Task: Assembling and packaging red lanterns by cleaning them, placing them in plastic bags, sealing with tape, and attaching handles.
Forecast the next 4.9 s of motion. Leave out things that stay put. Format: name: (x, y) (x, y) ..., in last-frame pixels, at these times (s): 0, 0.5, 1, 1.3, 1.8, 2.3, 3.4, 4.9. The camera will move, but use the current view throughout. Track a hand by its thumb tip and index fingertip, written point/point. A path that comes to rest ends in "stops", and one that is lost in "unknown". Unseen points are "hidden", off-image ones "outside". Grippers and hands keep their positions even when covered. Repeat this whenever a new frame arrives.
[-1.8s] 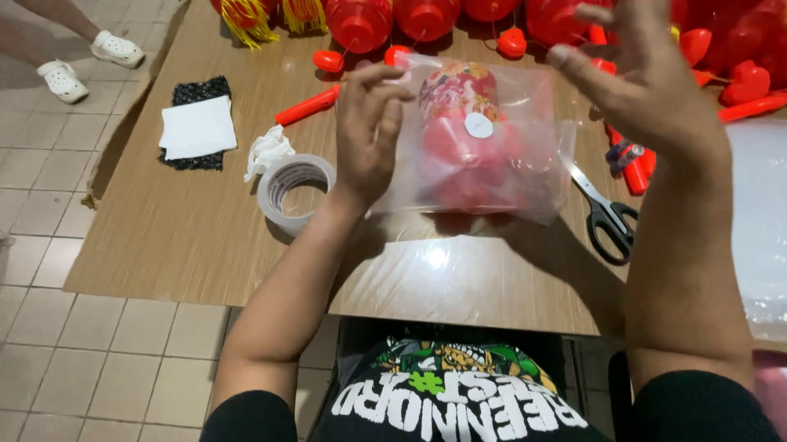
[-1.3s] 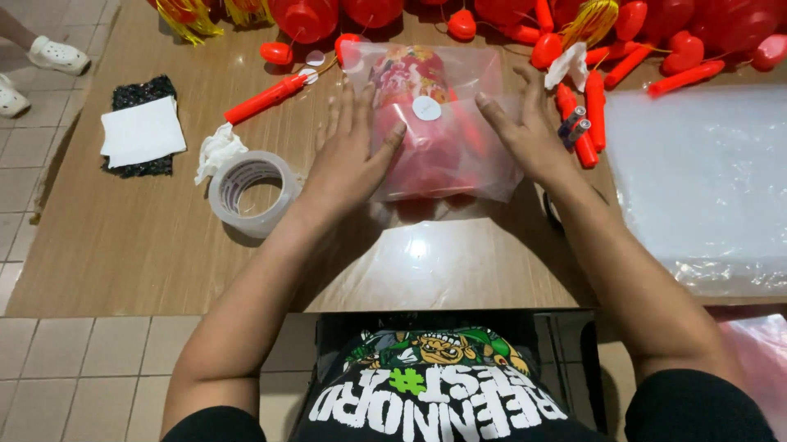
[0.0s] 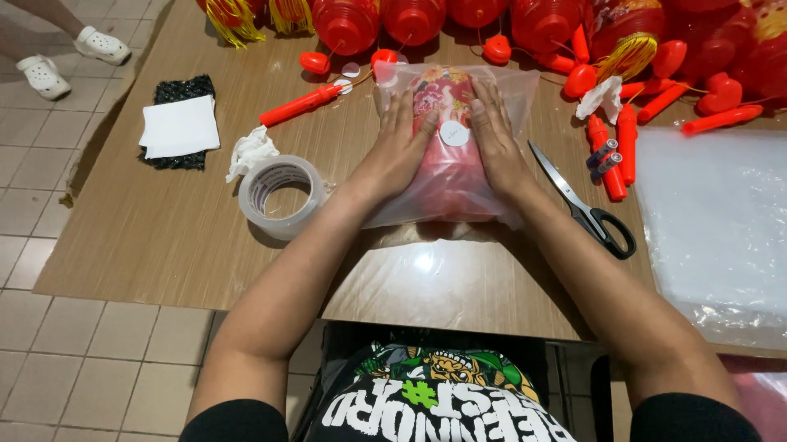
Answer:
red lantern packed in plastic bag: (450, 141) (450, 145) (450, 145) (453, 146) (453, 144) (456, 172) (448, 190) (471, 161)
left hand: (434, 113)/(407, 86) (435, 116)/(406, 93) (437, 116)/(407, 92) (435, 117)/(408, 92) (393, 101)/(384, 92) (389, 102)/(388, 120) (423, 114)/(415, 123) (408, 117)/(404, 128)
right hand: (477, 103)/(473, 75) (475, 104)/(475, 77) (478, 102)/(475, 80) (487, 98)/(482, 86) (549, 83)/(541, 88) (525, 99)/(548, 96) (468, 101)/(479, 110) (571, 74)/(540, 79)

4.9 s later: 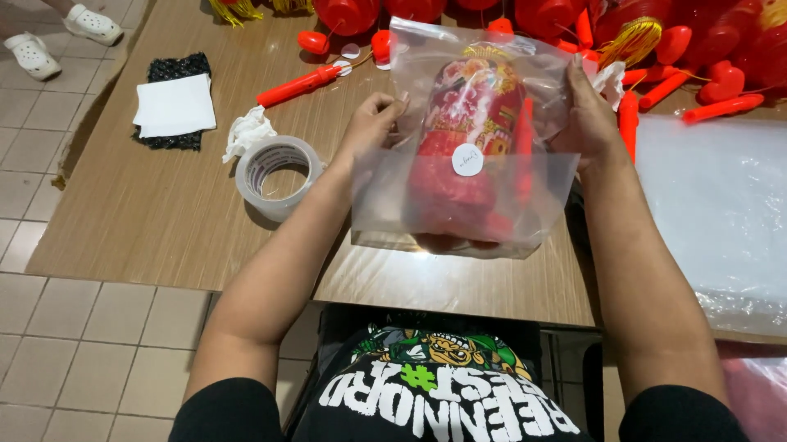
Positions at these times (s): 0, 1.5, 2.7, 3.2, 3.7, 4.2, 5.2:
red lantern packed in plastic bag: (470, 145) (492, 147) (478, 164) (483, 165) (490, 152) (496, 151) (450, 176)
left hand: (407, 99)/(403, 110) (422, 115)/(422, 127) (422, 109)/(412, 120) (422, 106)/(420, 115) (434, 123)/(414, 125) (422, 117)/(399, 140) (363, 176)/(337, 199)
right hand: (573, 56)/(541, 61) (596, 52)/(566, 59) (499, 4)/(492, 2) (481, 16)/(479, 19) outside outside (565, 181)/(553, 185)

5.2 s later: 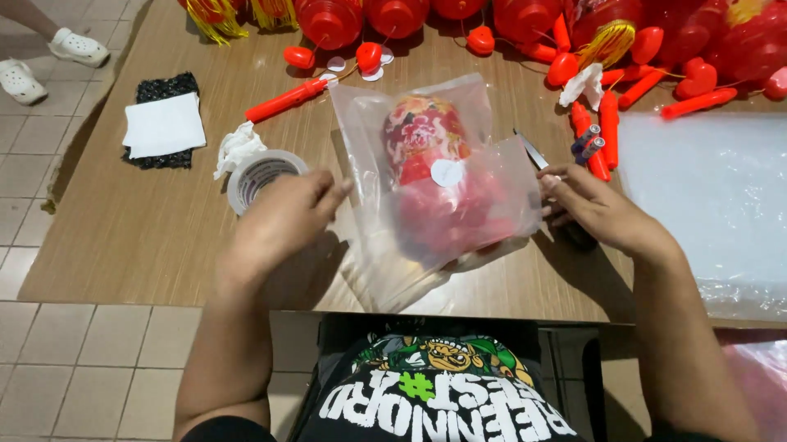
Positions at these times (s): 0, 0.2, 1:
left hand: (351, 187)/(327, 210) (402, 112)/(374, 120) (489, 42)/(482, 51)
right hand: (549, 181)/(538, 185) (530, 199)/(526, 190) (531, 241)/(532, 243)

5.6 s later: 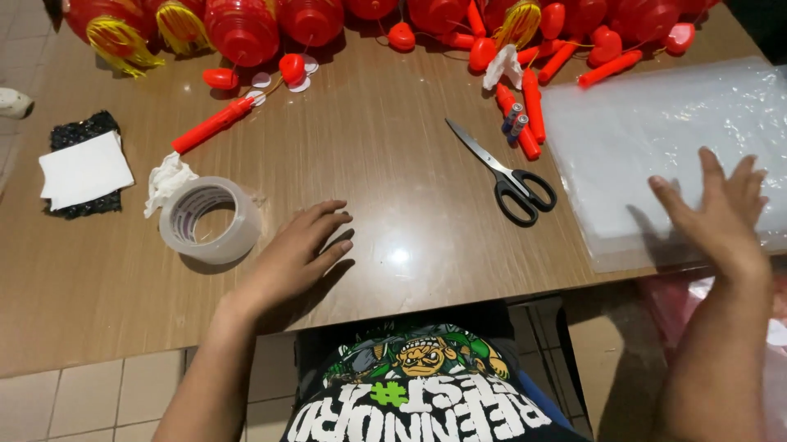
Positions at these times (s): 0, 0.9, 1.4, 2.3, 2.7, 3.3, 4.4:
empty clear plastic bag: (670, 160) (534, 141) (407, 123) (380, 189) (369, 179) (383, 185) (404, 183)
left hand: (348, 245)/(351, 223) (303, 228)/(308, 210) (235, 212)/(247, 203) (372, 202)/(360, 167) (358, 193)/(345, 159) (371, 199)/(358, 166) (380, 187)/(365, 163)

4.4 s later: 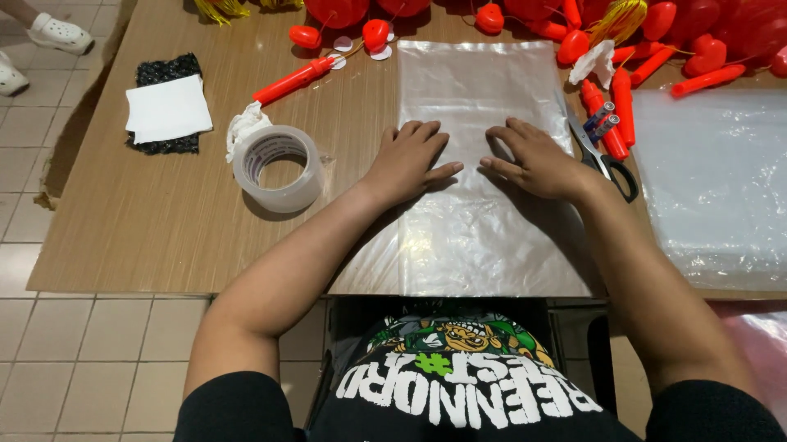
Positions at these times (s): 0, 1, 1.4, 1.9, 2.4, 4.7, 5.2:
left hand: (464, 166)/(446, 141) (446, 163)/(437, 136) (373, 68)/(357, 28) (368, 59)/(358, 24) (259, 37)/(251, 15) (302, 13)/outside (320, 11)/outside
right hand: (483, 165)/(486, 134) (516, 130)/(514, 117) (494, 141)/(503, 123) (511, 134)/(518, 126) (489, 78)/(481, 65) unknown

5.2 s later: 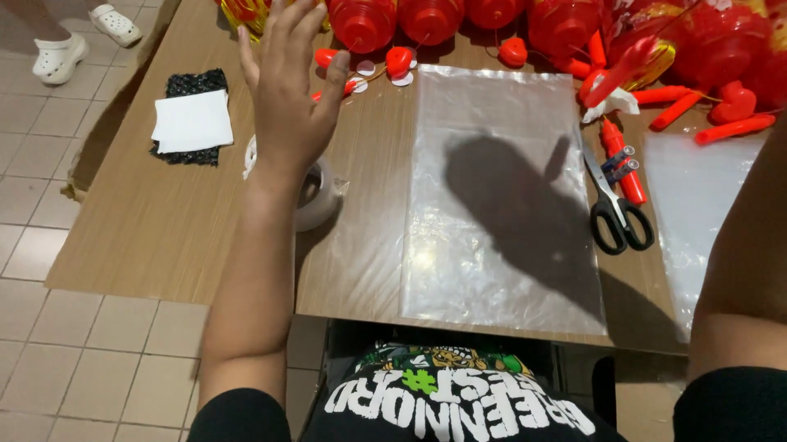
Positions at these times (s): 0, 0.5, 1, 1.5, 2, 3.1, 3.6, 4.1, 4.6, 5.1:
red floral lantern with heart charm: hidden hidden (568, 70) (535, 98) (554, 96) stops
red tube lantern handle: hidden (484, 270) (408, 196) (424, 196) (447, 192) (444, 202) (451, 190) (444, 192) (430, 207) (419, 189)
left hand: (340, 53)/(326, 12) (502, 215)/(525, 199) (459, 175)/(451, 155) (459, 179)/(452, 144) (463, 194)/(476, 147) (470, 164)/(478, 195) (468, 178)/(472, 187) (472, 198)/(460, 179) (462, 175)/(472, 205) (451, 161)/(463, 178)

